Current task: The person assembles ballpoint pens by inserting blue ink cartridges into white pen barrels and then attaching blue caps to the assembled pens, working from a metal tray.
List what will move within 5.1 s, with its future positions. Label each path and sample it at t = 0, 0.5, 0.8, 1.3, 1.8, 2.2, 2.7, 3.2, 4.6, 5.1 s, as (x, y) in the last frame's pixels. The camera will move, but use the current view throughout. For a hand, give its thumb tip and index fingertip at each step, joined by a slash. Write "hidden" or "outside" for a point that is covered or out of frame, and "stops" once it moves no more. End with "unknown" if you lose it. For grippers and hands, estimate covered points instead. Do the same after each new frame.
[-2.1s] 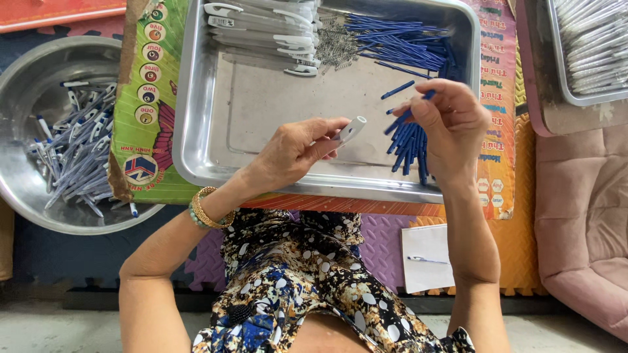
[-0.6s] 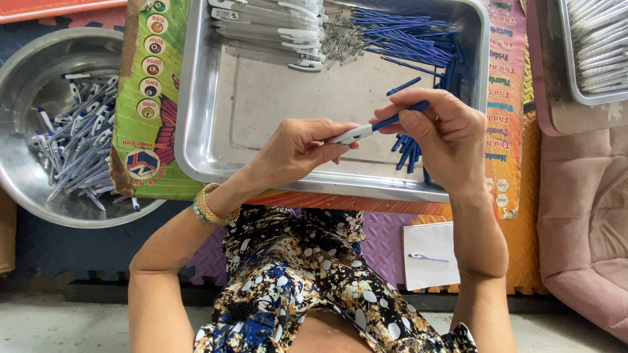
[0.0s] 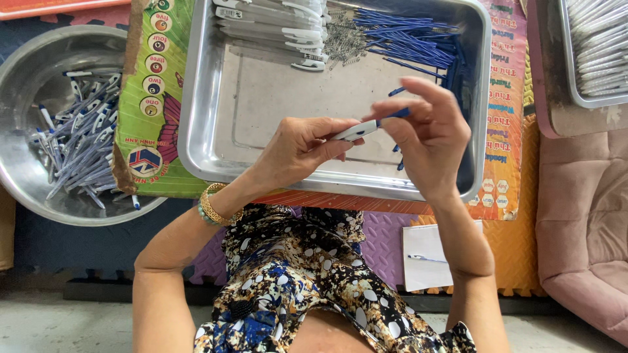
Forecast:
white pen barrel: (348, 133) (344, 128) (122, 68) hidden hidden hidden hidden hidden hidden hidden
blue pen plunger cap: (387, 119) (373, 116) (118, 36) hidden hidden hidden hidden hidden hidden hidden
white pen barrel: (279, 58) (279, 58) (279, 58) (279, 58) (279, 58) (279, 58) (279, 58) (294, 63) (358, 128) (354, 125)
thin blue ink cartridge: (413, 68) (413, 68) (413, 68) (439, 64) (466, 60) (480, 127) (454, 132) (442, 138) hidden hidden
left hand: (348, 147)/(361, 122) (343, 142)/(356, 116) (126, 92)/(113, 65) (194, 72)/(182, 36) (339, 65)/(344, 67) (374, 94)/(374, 95) (379, 126)/(389, 123) (291, 79)/(299, 58) (351, 139)/(360, 126) (348, 135)/(359, 119)
right hand: (384, 120)/(397, 86) (381, 129)/(377, 98) (434, 80)/(434, 67) (427, 74)/(416, 61) (454, 81)/(443, 73) (452, 124)/(442, 118) (427, 133)/(421, 128) (416, 136)/(405, 136) (412, 102)/(413, 87) (406, 91)/(400, 81)

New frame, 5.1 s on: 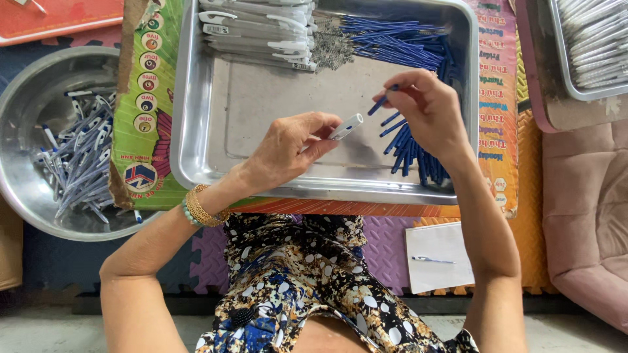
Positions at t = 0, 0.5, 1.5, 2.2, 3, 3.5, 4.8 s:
white pen barrel: (339, 132) (338, 131) (330, 138) (330, 142) (330, 140) stops
blue pen plunger cap: (383, 100) (351, 139) (384, 121) (370, 128) (368, 127) (374, 121) (364, 126)
left hand: (334, 142)/(345, 126) (336, 143)/(345, 127) (329, 145)/(338, 130) stops
right hand: (391, 95)/(384, 86) (350, 146)/(346, 137) (397, 117)/(389, 108) (373, 123)/(362, 121) (366, 122)/(361, 122) (379, 116)/(370, 112) (358, 124)/(359, 118)

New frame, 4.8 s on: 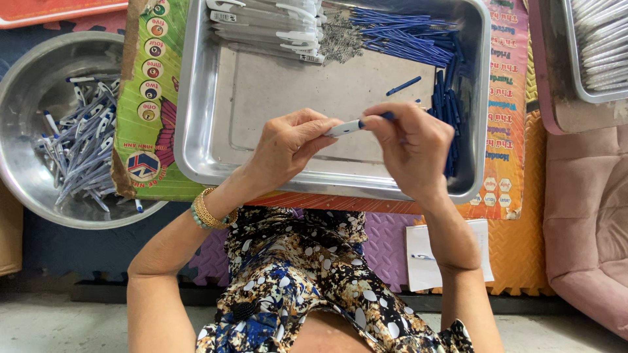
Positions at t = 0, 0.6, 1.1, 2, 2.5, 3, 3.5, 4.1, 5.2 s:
white pen barrel: (337, 130) (340, 122) (84, 90) hidden hidden hidden hidden hidden hidden
blue pen plunger cap: (376, 120) (210, 84) (67, 54) hidden hidden hidden hidden hidden hidden
thin blue ink cartridge: hidden hidden hidden hidden hidden (424, 130) (442, 119) (426, 124) (438, 138)
small metal spring: hidden hidden hidden hidden hidden (342, 102) (360, 129) (382, 132) (384, 139)
white pen barrel: hidden hidden hidden hidden (272, 58) (272, 58) (272, 58) (272, 58) (271, 101)
left hand: (333, 137)/(345, 126) (338, 134)/(349, 118) (101, 102)/(80, 83) (331, 67)/(340, 67) (343, 82)/(344, 73) (336, 105)/(340, 101) (352, 126)/(364, 119) (373, 137)/(387, 126) (266, 101)/(274, 100)
right hand: (370, 118)/(371, 112) (362, 128)/(361, 97) (431, 87)/(430, 79) (422, 71)/(414, 60) (429, 69)/(421, 64) (410, 130)/(408, 113) (420, 120)/(415, 116) (396, 126)/(391, 125) (424, 137)/(412, 136)

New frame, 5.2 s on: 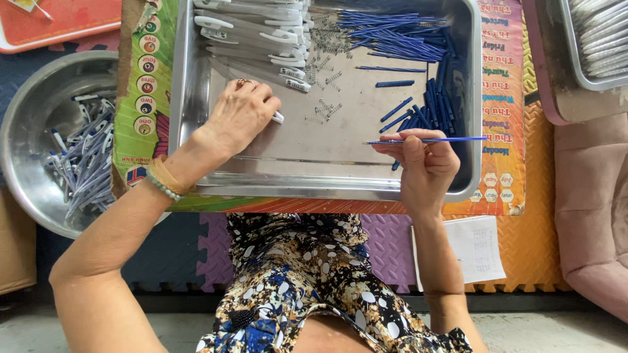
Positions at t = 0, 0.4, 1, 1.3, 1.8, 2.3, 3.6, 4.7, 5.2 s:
thin blue ink cartridge: (427, 140) (417, 151) (348, 140) hidden hidden hidden hidden hidden hidden
small metal spring: (374, 143) (360, 144) hidden hidden hidden hidden hidden hidden hidden
white pen barrel: (265, 110) (327, 140) (329, 151) (326, 151) (328, 149) (326, 149) (331, 149) (328, 143) (78, 142)
blue pen plunger cap: hidden hidden hidden hidden (408, 116) (385, 124) (366, 132) (346, 132) (51, 116)
left hand: (260, 110)/(267, 108) (328, 141)/(337, 133) (335, 157)/(345, 139) (333, 157)/(342, 139) (334, 153)/(345, 137) (335, 150)/(347, 133) (336, 152)/(347, 136) (332, 149)/(341, 131) (89, 156)/(81, 144)
right hand: (413, 139)/(401, 139) (397, 147)/(389, 143) (404, 117)/(402, 96) (430, 125)/(430, 110) (410, 117)/(415, 95) (394, 123)/(393, 116) (374, 131)/(361, 128) (355, 150)/(346, 123) (419, 76)/(417, 67)

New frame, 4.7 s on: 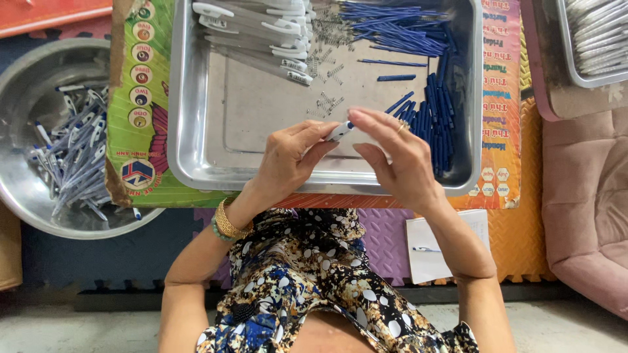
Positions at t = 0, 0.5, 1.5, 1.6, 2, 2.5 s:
white pen barrel: (334, 134) (67, 130) (284, 148) (278, 153) (52, 112) hidden
blue pen plunger cap: (349, 125) (39, 102) (38, 86) (38, 85) (37, 80) hidden
left hand: (334, 141)/(344, 123) (80, 145)/(72, 133) (275, 157)/(293, 140) (269, 160)/(290, 147) (58, 116)/(64, 108) (250, 112)/(251, 89)
right hand: (358, 142)/(350, 115) (420, 69)/(418, 60) (307, 158)/(293, 128) (305, 162)/(290, 132) (415, 55)/(414, 33) (424, 70)/(411, 57)

